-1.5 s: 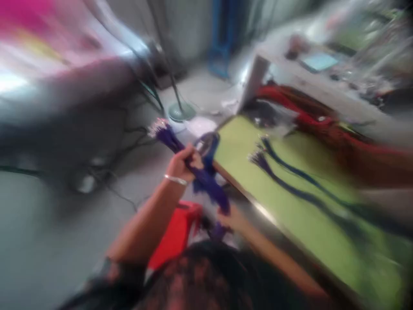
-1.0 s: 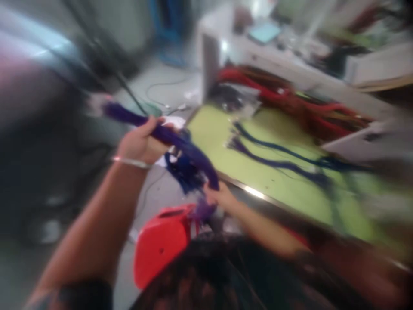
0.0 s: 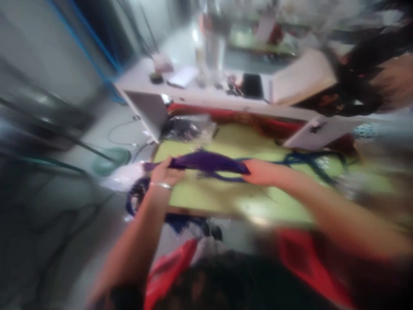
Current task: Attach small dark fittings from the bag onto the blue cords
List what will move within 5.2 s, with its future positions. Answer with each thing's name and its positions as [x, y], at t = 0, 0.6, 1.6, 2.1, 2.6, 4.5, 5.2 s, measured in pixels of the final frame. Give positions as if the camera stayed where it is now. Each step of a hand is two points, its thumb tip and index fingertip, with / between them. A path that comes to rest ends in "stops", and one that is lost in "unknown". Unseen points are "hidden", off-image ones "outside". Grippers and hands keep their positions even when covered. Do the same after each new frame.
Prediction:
thick purple cord bundle: [208, 161] [242, 120] [261, 130] [245, 126] [266, 138] hidden hidden
left hand: [169, 157]/[170, 155] [207, 121]/[210, 120] unknown
right hand: [242, 178]/[240, 174] [262, 130]/[258, 130] [239, 131]/[241, 126] [242, 138]/[244, 131] [323, 262]/[315, 257] outside outside

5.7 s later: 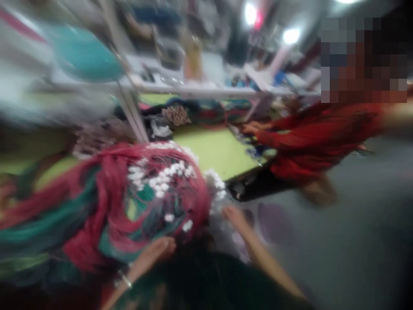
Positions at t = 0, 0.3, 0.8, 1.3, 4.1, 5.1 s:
brown cord bundle: hidden [249, 192] [224, 188] hidden hidden hidden
left hand: [169, 241]/[173, 241] [193, 217]/[195, 218] [205, 203]/[205, 205] [207, 200]/[207, 202] unknown
right hand: [224, 208]/[223, 213] [230, 179]/[228, 181] [239, 168]/[237, 171] [243, 163]/[241, 166] unknown

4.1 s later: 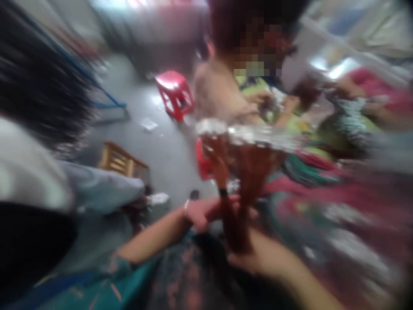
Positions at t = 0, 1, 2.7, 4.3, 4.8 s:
brown cord bundle: [237, 220] [164, 103] [246, 51] hidden hidden
clear plastic bag of dark fittings: hidden hidden [243, 1] [243, 9] [246, 24]
left hand: [210, 222]/[247, 201] [151, 55]/[153, 64] [245, 20]/[244, 23] [239, 17]/[239, 21] unknown
right hand: [232, 262]/[231, 255] [153, 96]/[155, 100] unknown

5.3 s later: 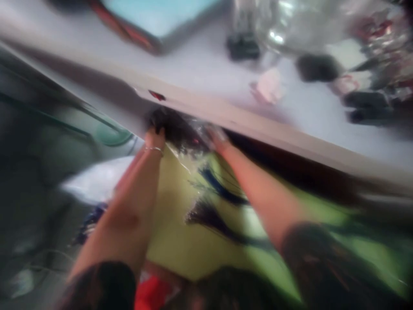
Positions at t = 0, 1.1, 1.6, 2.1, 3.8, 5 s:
thin purple cord bundle: [248, 241] [248, 241] [248, 241] [248, 241] [248, 241] [263, 248]
clear plastic bag of dark fittings: [185, 138] [197, 143] [195, 136] hidden [200, 139] [200, 139]
left hand: [164, 130]/[161, 128] [206, 245]/[213, 233] [208, 169]/[200, 155] unknown
right hand: [207, 139]/[200, 129] [266, 235]/[251, 224] [231, 190]/[231, 183] [228, 173]/[225, 174] [232, 208]/[230, 194] [306, 259]/[302, 245]

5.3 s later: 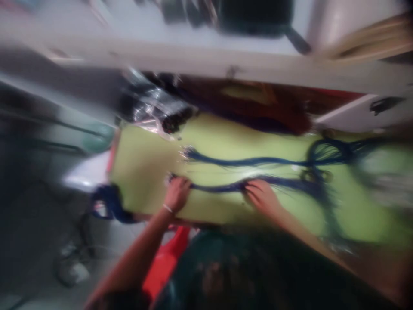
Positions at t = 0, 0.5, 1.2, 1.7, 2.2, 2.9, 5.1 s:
thin purple cord bundle: [234, 187] [237, 187] [244, 187] [244, 175] [283, 136] [257, 142] [258, 142]
blue cord bundle: [261, 160] [261, 160] [261, 160] [261, 160] [261, 160] [257, 163] [258, 185]
clear plastic bag of dark fittings: [155, 107] [155, 107] [155, 107] [155, 107] [155, 107] [155, 107] [147, 116]
left hand: [189, 188]/[192, 184] [191, 188]/[192, 186] [190, 187]/[191, 187] [196, 165]/[196, 163] [209, 133]/[207, 133] [225, 179]/[225, 165] [180, 139]/[178, 128]
right hand: [250, 194]/[245, 188] [225, 193]/[224, 188] [226, 192]/[225, 188] [255, 181]/[253, 180] [325, 143]/[330, 143] [281, 148]/[288, 140] [266, 186]/[263, 175]

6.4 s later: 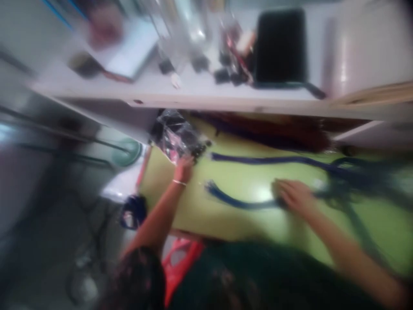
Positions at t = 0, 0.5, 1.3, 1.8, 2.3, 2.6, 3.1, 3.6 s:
thin purple cord bundle: [277, 159] [277, 159] [277, 159] [277, 159] [294, 164] [301, 162] [295, 160] [299, 162]
blue cord bundle: [274, 203] [283, 198] stops
blue cord bundle with white connectors: [342, 196] [342, 196] [342, 196] [342, 196] [352, 192] [350, 187] [371, 174] outside
left hand: [194, 162]/[197, 157] [198, 151]/[198, 140] [201, 157]/[205, 150] [253, 182]/[256, 174] [321, 170]/[329, 160] [318, 164]/[315, 160] [309, 154]/[307, 148] [314, 160]/[313, 154]
right hand: [284, 194]/[279, 185] [242, 170]/[239, 158] [258, 184]/[254, 175] [360, 194]/[353, 191] [373, 216]/[360, 210] [344, 195]/[345, 190] [368, 182]/[358, 183] outside

